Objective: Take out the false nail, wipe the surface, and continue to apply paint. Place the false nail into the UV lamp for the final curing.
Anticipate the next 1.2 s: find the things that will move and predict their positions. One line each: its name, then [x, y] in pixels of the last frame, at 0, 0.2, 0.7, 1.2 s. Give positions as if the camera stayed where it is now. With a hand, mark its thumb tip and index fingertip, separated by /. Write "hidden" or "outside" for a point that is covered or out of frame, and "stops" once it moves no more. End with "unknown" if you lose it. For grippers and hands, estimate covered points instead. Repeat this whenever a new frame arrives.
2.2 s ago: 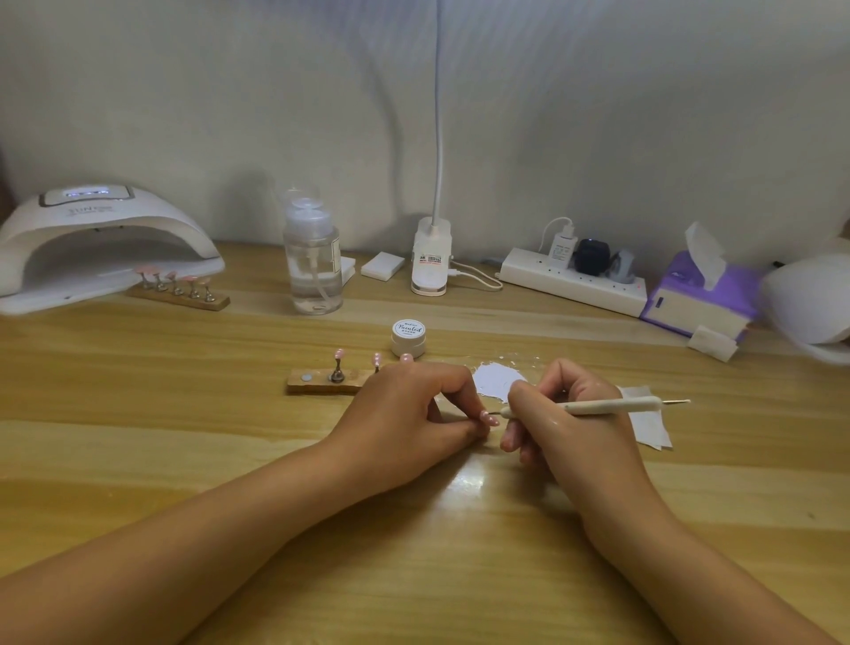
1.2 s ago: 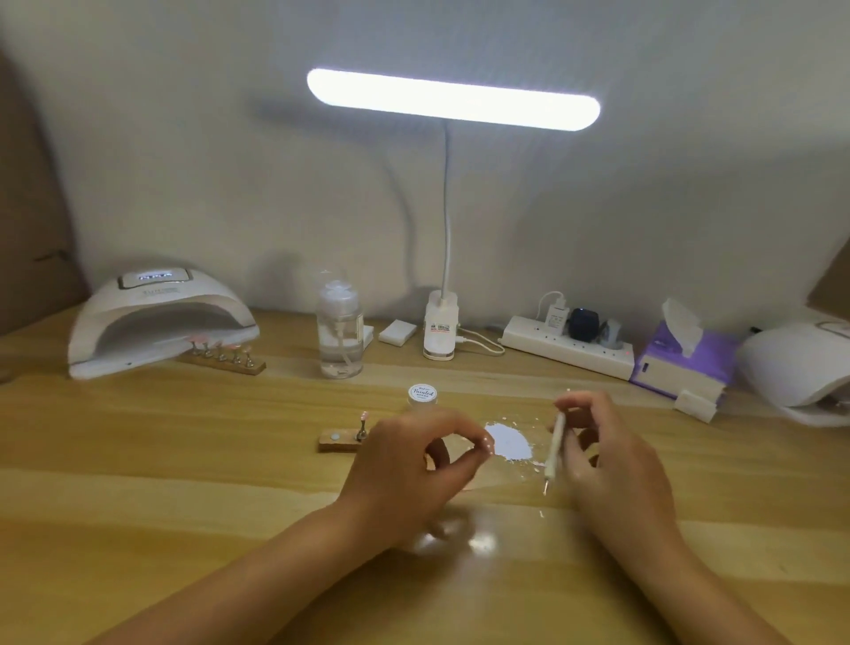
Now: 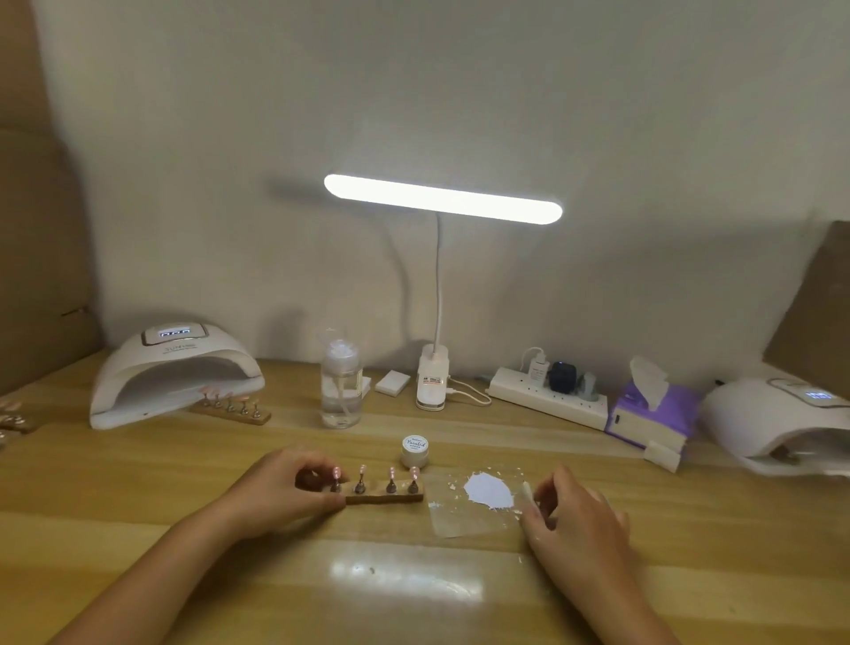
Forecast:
white dotting tool: [531, 503] [537, 530] [539, 534] [541, 537]
wooden nail holder strip: [367, 495] [377, 477] [461, 504] [771, 477]
left hand: [343, 501]/[346, 479] [352, 488]/[354, 470] [439, 507]/[444, 478] [442, 447]/[443, 437]
right hand: [519, 490]/[539, 500] [530, 480]/[531, 486] [511, 523]/[512, 511] [789, 492]/[790, 497]

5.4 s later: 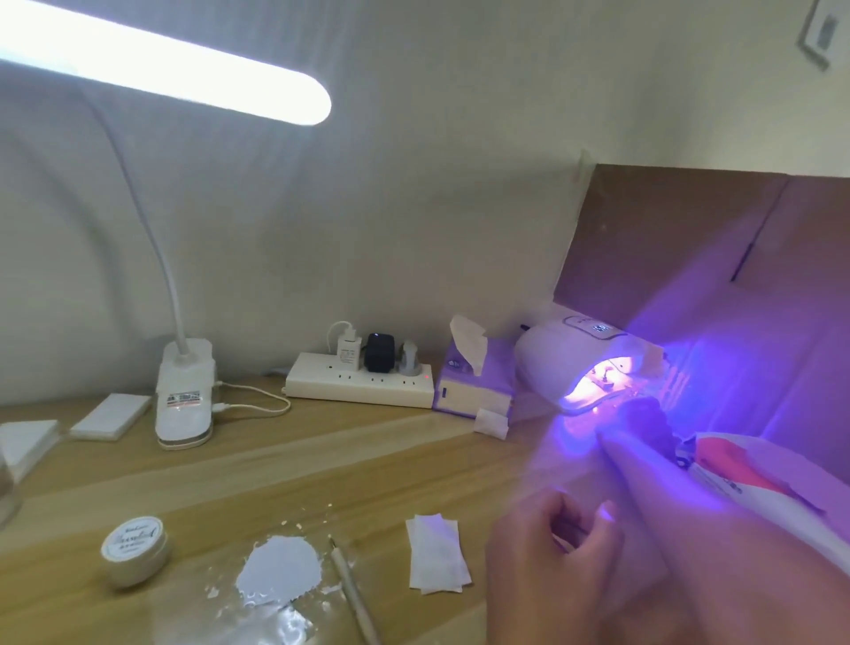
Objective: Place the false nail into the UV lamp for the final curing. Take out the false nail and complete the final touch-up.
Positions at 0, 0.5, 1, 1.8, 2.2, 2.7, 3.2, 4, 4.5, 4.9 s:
white dotting tool: [356, 601] [356, 601] [356, 601] [348, 577] [392, 516] [356, 469] [384, 531] [396, 527] [436, 572] [433, 591]
left hand: [617, 509]/[588, 542] [234, 384]/[216, 466] outside unknown

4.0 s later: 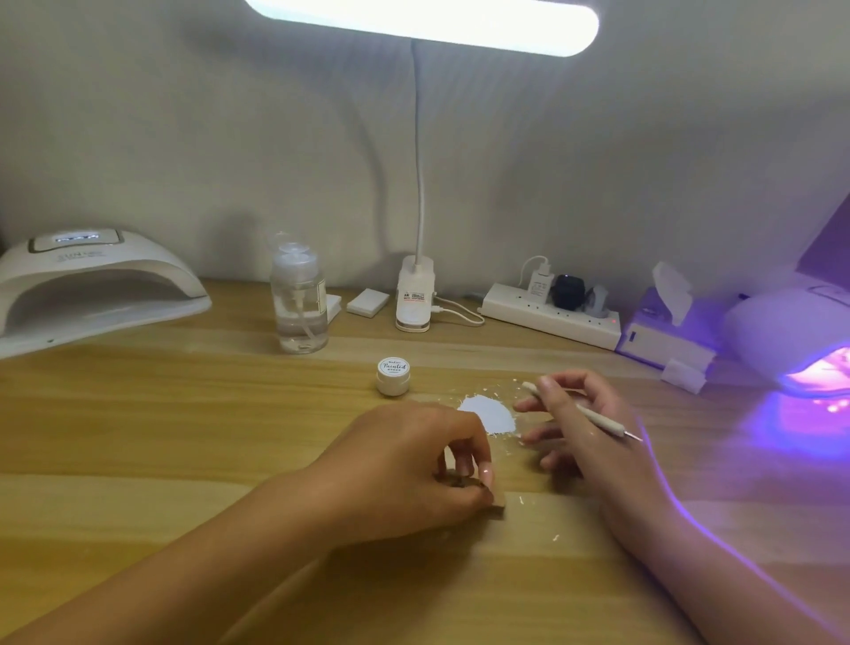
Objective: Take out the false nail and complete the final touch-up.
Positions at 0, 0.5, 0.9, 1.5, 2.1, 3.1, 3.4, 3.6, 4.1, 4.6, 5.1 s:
white dotting tool: [584, 412] [627, 441] [622, 453] [584, 484] [556, 424] [557, 442] stops
wooden nail holder strip: [458, 489] [426, 527] stops
pink false nail on metal stand: [485, 475] [485, 473] [483, 458] [482, 435] [461, 436] stops
left hand: [494, 489]/[491, 472] [490, 487]/[495, 483] [484, 468]/[488, 469] [493, 443]/[484, 444] [461, 447]/[466, 442] [461, 451]/[459, 444] stops
right hand: [539, 377]/[540, 383] [539, 393]/[546, 416] [530, 398]/[550, 423] [504, 415]/[525, 441] [515, 398]/[531, 416] [489, 410]/[513, 436] [491, 406]/[516, 435] [489, 408]/[512, 435] [497, 424]/[524, 446] [490, 422]/[513, 441] [493, 409]/[517, 437]

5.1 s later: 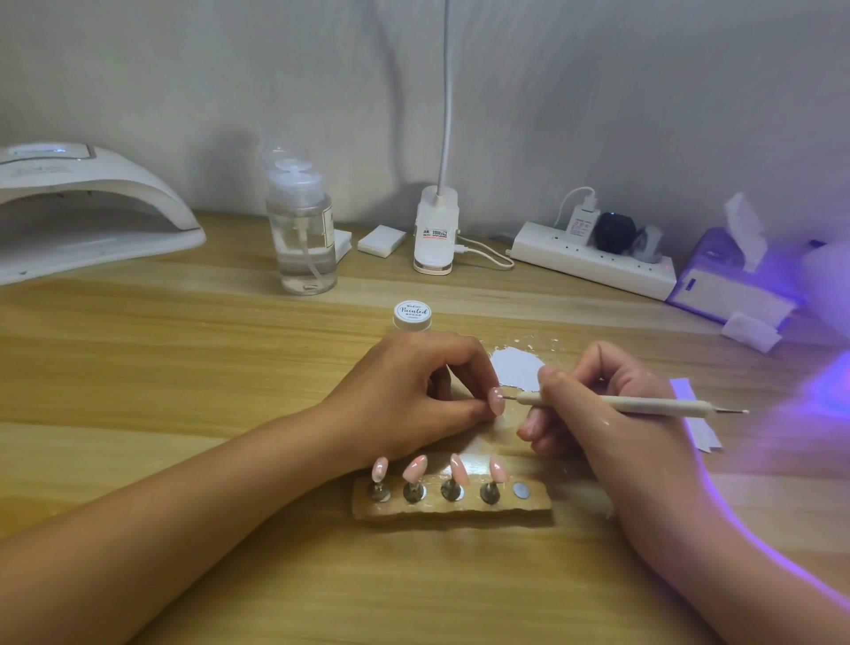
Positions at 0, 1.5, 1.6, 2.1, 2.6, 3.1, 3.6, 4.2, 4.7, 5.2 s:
white dotting tool: [622, 404] [628, 344] [670, 372] [610, 387] [647, 409] [617, 414] [624, 413] [621, 415] [595, 353] [651, 385]
right hand: [537, 363]/[569, 399] [617, 319]/[646, 321] [624, 318]/[673, 357] [570, 353]/[601, 384] [545, 366]/[579, 399] [523, 370]/[556, 410] [532, 371]/[567, 410] [531, 382]/[562, 416] [598, 335]/[589, 302] [627, 317]/[666, 372]

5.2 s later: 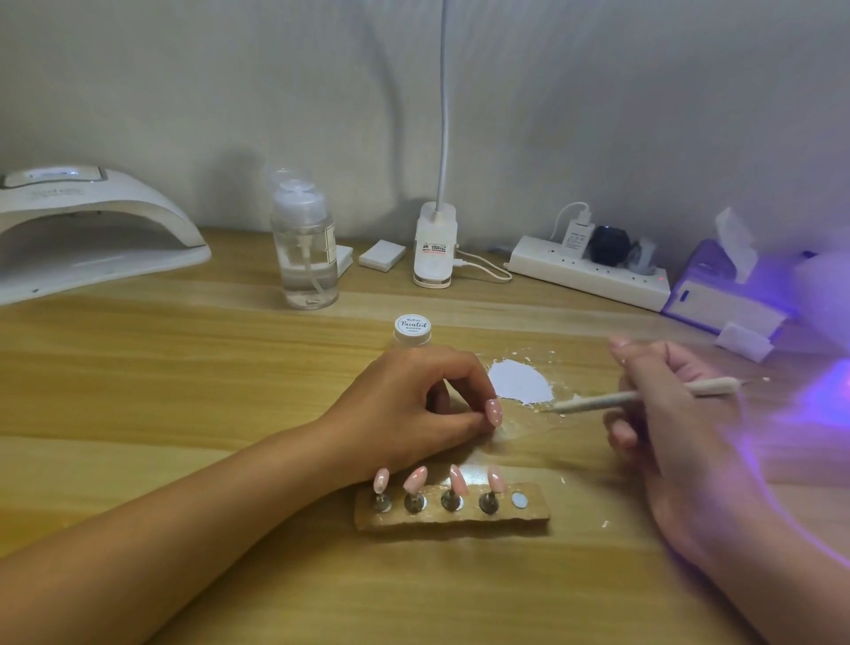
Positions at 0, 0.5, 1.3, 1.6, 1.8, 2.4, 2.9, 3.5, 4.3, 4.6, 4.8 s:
white dotting tool: [644, 395] [613, 396] [629, 414] [614, 421] [611, 420] [628, 417] [620, 423] stops
right hand: [620, 329]/[657, 382] [557, 367]/[571, 382] [541, 372]/[566, 397] [532, 379]/[565, 411] [530, 379]/[560, 413] [543, 359]/[567, 402] [532, 391]/[560, 417] [526, 389]/[558, 419] [527, 406]/[559, 429] stops

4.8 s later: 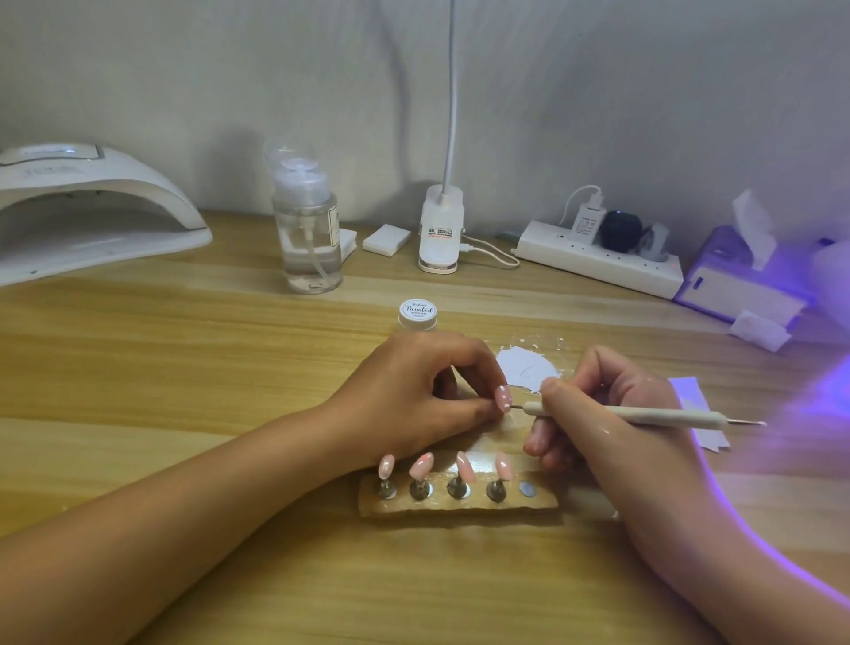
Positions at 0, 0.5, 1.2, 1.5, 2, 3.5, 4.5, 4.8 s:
white dotting tool: [632, 415] [663, 410] [600, 432] [680, 413] [671, 475] [538, 518] [640, 395] [653, 362]
pink false nail on metal stand: [503, 398] [502, 400] [513, 379] [564, 368] [536, 464] hidden [533, 489] [533, 489]
pink false nail on metal stand: [503, 469] [503, 469] [503, 469] [503, 469] [503, 469] [480, 493] [503, 370] [494, 380]
left hand: [497, 413]/[502, 404] [494, 412]/[502, 406] [508, 396]/[499, 354] [514, 411]/[511, 363] [503, 408]/[503, 375] [510, 442]/[517, 398] [502, 387]/[502, 379] [488, 390]/[504, 390]
right hand: [536, 391]/[565, 419] [563, 375]/[597, 408] [498, 396]/[532, 348] [549, 381]/[582, 340] [540, 492]/[542, 427] [454, 493]/[484, 532] [567, 323]/[562, 334] [583, 328]/[574, 344]

